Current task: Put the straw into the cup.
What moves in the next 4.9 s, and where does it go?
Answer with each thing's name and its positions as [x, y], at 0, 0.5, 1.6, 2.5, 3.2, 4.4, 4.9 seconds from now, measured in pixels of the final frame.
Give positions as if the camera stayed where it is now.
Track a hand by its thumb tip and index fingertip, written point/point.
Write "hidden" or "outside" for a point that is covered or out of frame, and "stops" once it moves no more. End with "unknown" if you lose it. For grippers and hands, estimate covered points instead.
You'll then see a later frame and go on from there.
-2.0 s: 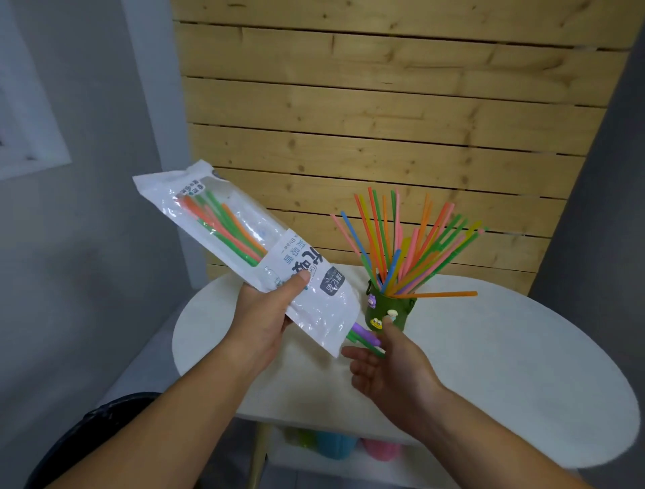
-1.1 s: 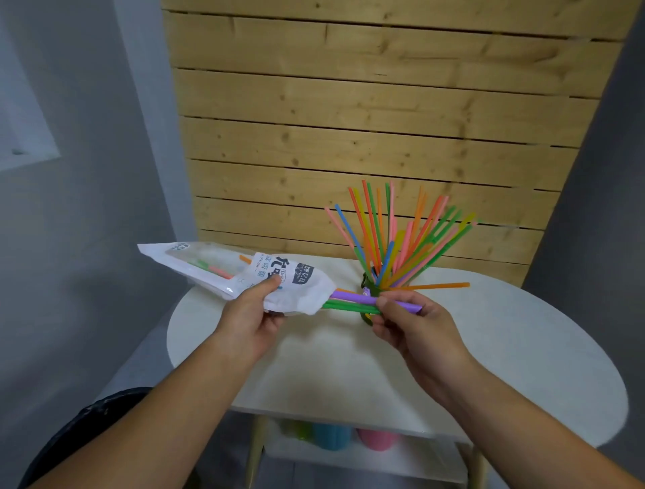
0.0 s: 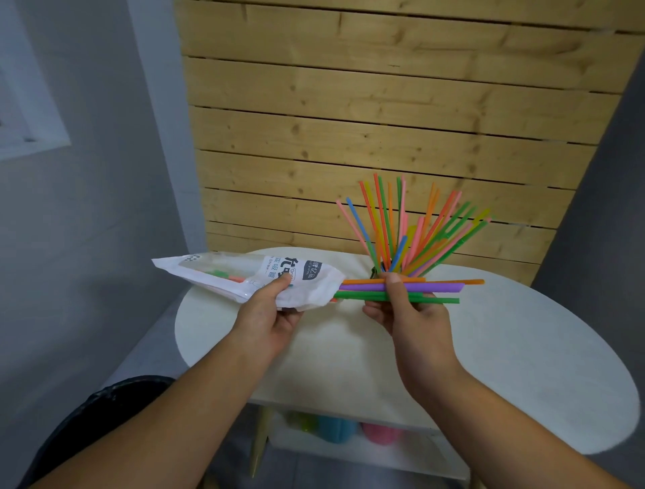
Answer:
white plastic straw package: [252, 277] [241, 279] [233, 284] [255, 280] [261, 279] [268, 245] [272, 235]
bunch of purple, green and orange straws: [383, 290] [393, 276] [479, 266] [440, 252] [425, 264] stops
left hand: [298, 278]/[294, 271] [285, 271]/[288, 270] [279, 281]/[274, 279] [298, 285]/[291, 279] [303, 286]/[295, 278] [319, 272]/[313, 255] [326, 271]/[320, 254]
right hand: [393, 272]/[378, 276] [399, 262]/[387, 265] [491, 246]/[479, 252] [424, 244]/[423, 257] [407, 258]/[409, 262] [395, 301]/[357, 324] [368, 311]/[362, 324]

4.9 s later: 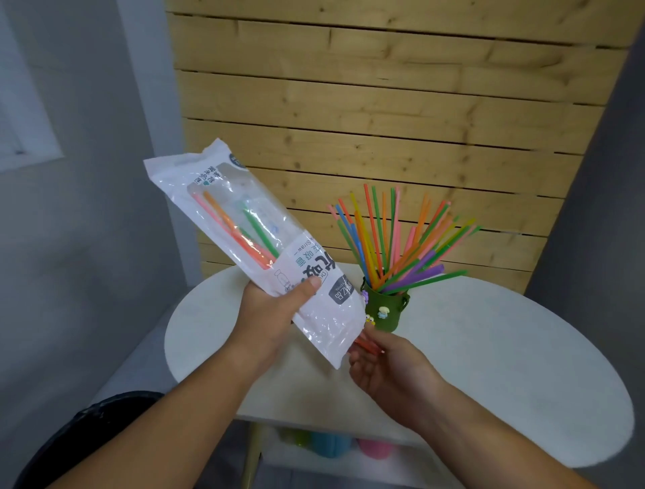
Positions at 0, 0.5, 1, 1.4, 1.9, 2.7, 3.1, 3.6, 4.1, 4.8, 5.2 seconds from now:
white plastic straw package: [262, 247] [257, 261] [255, 270] [258, 281] [233, 290] [242, 290] [247, 289] [245, 288] [254, 289] stops
bunch of green, pink and red straws: [365, 343] [366, 316] [361, 308] [366, 302] [397, 291] [468, 274] [457, 276] [475, 271] [446, 272] [417, 265] [414, 269]
bunch of orange and pink straws: hidden hidden hidden hidden hidden [346, 310] [350, 314] [350, 315] [356, 322] stops
left hand: [317, 283]/[310, 266] [302, 276]/[297, 261] [299, 277]/[294, 266] [301, 284]/[297, 275] [283, 284]/[277, 281] [291, 292]/[282, 288] [295, 293]/[286, 287] [295, 293]/[288, 288] stops
right hand: [360, 323]/[353, 336] [375, 319]/[373, 316] [372, 307]/[366, 304] [367, 286]/[360, 290] [437, 277]/[423, 285] [499, 256]/[491, 264] [478, 262]/[472, 267] [506, 245]/[500, 257] [460, 246]/[460, 257] [420, 244]/[422, 259] [411, 275]/[416, 265]

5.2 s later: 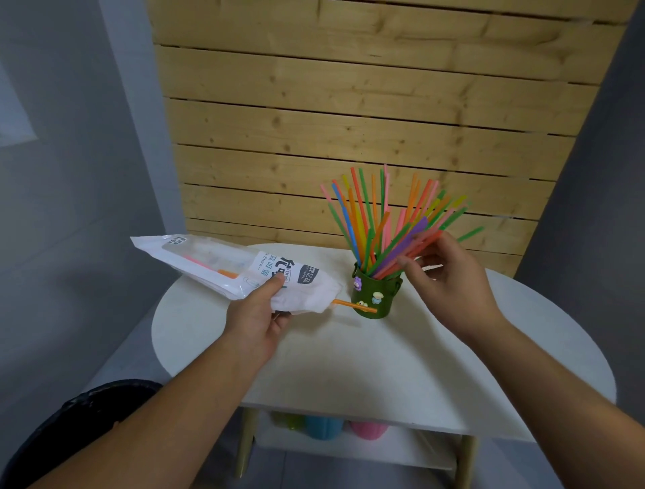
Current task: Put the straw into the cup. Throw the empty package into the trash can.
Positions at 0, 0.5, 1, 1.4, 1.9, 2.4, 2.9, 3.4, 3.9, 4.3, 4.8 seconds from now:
white plastic straw package: [240, 271] [258, 244] [262, 213] [279, 217] [280, 231] [243, 249] [213, 277] [251, 271] [260, 272] [261, 279] [127, 464]
bunch of orange and pink straws: [345, 303] [290, 273] [298, 276] [308, 288] [313, 286] [365, 286] [429, 260] [435, 255] [410, 250] [404, 257] hidden
left hand: [287, 279]/[281, 272] [310, 272]/[304, 255] [311, 272]/[310, 253] [316, 270]/[313, 249] [317, 260]/[310, 245] [281, 255]/[275, 243] [261, 275]/[249, 275] [289, 276]/[282, 270] [296, 277]/[293, 269] [290, 282]/[287, 274] [158, 452]/[182, 430]
right hand: [402, 258]/[407, 247] [391, 300]/[355, 325] [365, 300]/[327, 321] [358, 300]/[324, 323] [349, 300]/[322, 309] [373, 282]/[374, 281] [475, 246]/[463, 248] [456, 242]/[450, 243] [414, 241]/[409, 249] [418, 268]/[436, 274] [221, 433]/[216, 431]

